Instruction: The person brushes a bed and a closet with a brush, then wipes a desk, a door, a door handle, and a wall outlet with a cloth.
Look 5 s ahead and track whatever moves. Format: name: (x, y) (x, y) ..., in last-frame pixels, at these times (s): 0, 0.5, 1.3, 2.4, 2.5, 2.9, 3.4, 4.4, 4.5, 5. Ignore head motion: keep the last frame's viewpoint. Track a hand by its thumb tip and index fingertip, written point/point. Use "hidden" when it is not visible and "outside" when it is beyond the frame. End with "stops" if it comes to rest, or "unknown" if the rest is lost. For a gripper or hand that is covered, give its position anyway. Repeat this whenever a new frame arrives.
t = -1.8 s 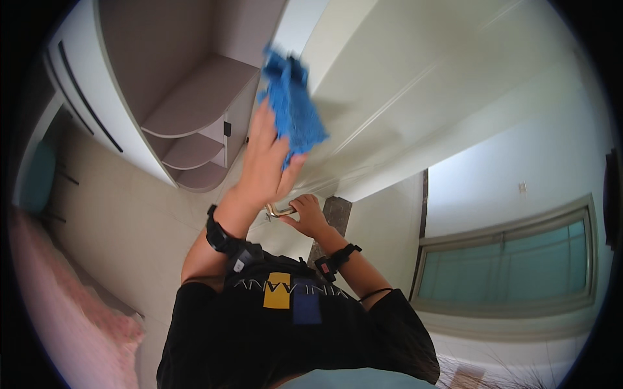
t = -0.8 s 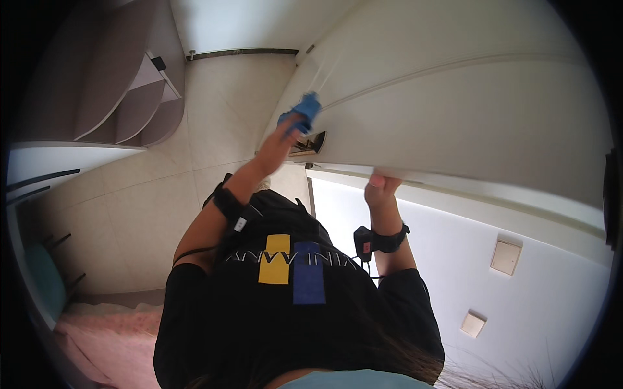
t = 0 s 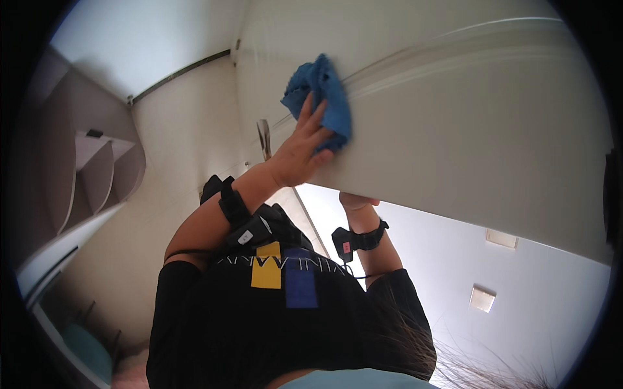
blue cloth: (319, 99) (325, 56) (313, 134) (295, 154) (289, 155) (318, 164) (293, 139) (304, 47) (292, 40) (284, 13)
white panelled door with brass handle: (375, 73) (388, 77) (356, 92) (352, 86) (351, 83) (350, 75) (348, 76) (353, 75) (353, 75) (337, 67)
left hand: (338, 158)/(343, 129) (336, 95)/(333, 76) (302, 116)/(315, 120) (301, 159)/(298, 152) (296, 156)/(296, 153) (323, 171)/(317, 162) (304, 146)/(301, 136) (314, 68)/(317, 56) (296, 50)/(293, 37) (286, 23)/(283, 8)
right hand: (358, 200)/(353, 146) (397, 210)/(396, 172) (421, 202)/(420, 171) (432, 194)/(427, 154) (431, 195)/(429, 154) (434, 193)/(430, 154) (433, 195)/(429, 157) (423, 213)/(426, 182) (421, 215)/(427, 185) (408, 225)/(416, 201)

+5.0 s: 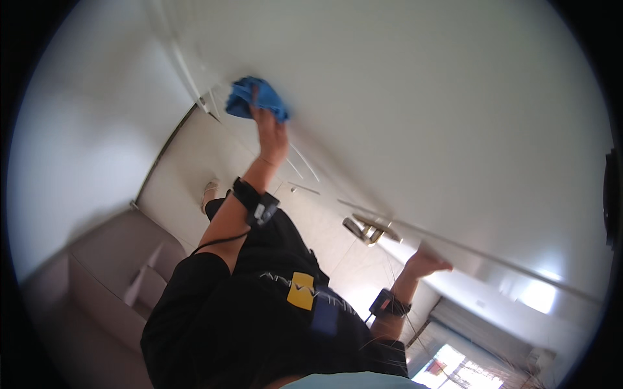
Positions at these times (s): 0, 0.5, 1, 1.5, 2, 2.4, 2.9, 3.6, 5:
blue cloth: (256, 98) (278, 155) (297, 199) (340, 195) (321, 191) (305, 182) (282, 170) (304, 177) (354, 215)
white panelled door with brass handle: (341, 126) (312, 139) (332, 106) (345, 104) (312, 134) (312, 127) (301, 122) (300, 129) (339, 136)
left hand: (266, 111)/(251, 91) (281, 140)/(282, 133) (291, 194)/(303, 190) (354, 213)/(365, 201) (364, 220)/(359, 197) (366, 217)/(361, 196) (363, 208)/(356, 191) (361, 216)/(354, 193) (350, 214)/(343, 198)
right hand: (450, 269)/(452, 238) (422, 273)/(425, 253) (300, 200)/(292, 185) (333, 186)/(340, 192) (325, 186)/(324, 189) (309, 181)/(309, 181) (290, 174)/(285, 169) (300, 175)/(301, 180) (350, 215)/(355, 213)

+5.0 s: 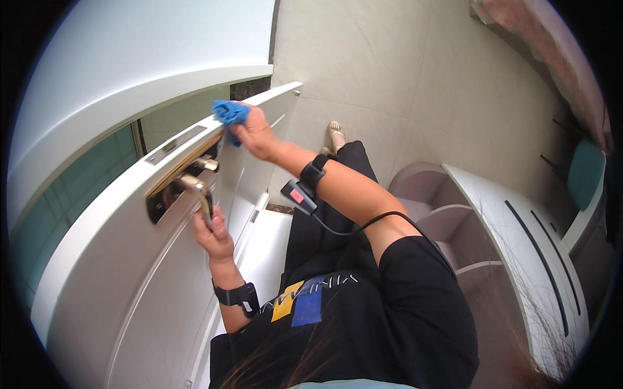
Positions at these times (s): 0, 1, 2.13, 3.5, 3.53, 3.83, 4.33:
blue cloth: (230, 115) (271, 47) (116, 186) (164, 302) (164, 298) (149, 226) (99, 110)
white panelled door with brass handle: (180, 263) (205, 265) (178, 335) (266, 288) stops
left hand: (213, 219)/(211, 213) (239, 229)/(238, 222) (218, 291)/(217, 279) (151, 276)/(164, 324) (155, 279)/(162, 320) (148, 233)/(146, 246) (91, 120)/(93, 127)
right hand: (233, 125)/(228, 112) (262, 49)/(268, 52) (121, 176)/(119, 192) (151, 285)/(183, 273) (150, 277)/(182, 267) (124, 162)/(134, 178) (110, 103)/(99, 110)

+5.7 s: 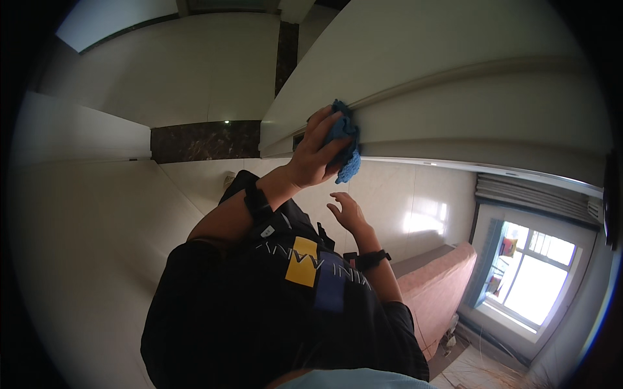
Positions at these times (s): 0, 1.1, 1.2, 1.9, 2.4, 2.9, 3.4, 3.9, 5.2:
blue cloth: (344, 139) (310, 206) (369, 231) (381, 313) (374, 319) (374, 315) (375, 310) (372, 296) (361, 326)
left hand: (342, 156)/(346, 135) (312, 207)/(318, 195) (362, 234)/(377, 217) unknown
right hand: (330, 205)/(333, 196) (352, 244)/(357, 225) (376, 252)/(378, 229) (386, 316)/(386, 311) (380, 324)/(378, 318) (378, 319)/(379, 313) (379, 314)/(381, 307) (376, 298)/(377, 290) (355, 325)/(366, 327)

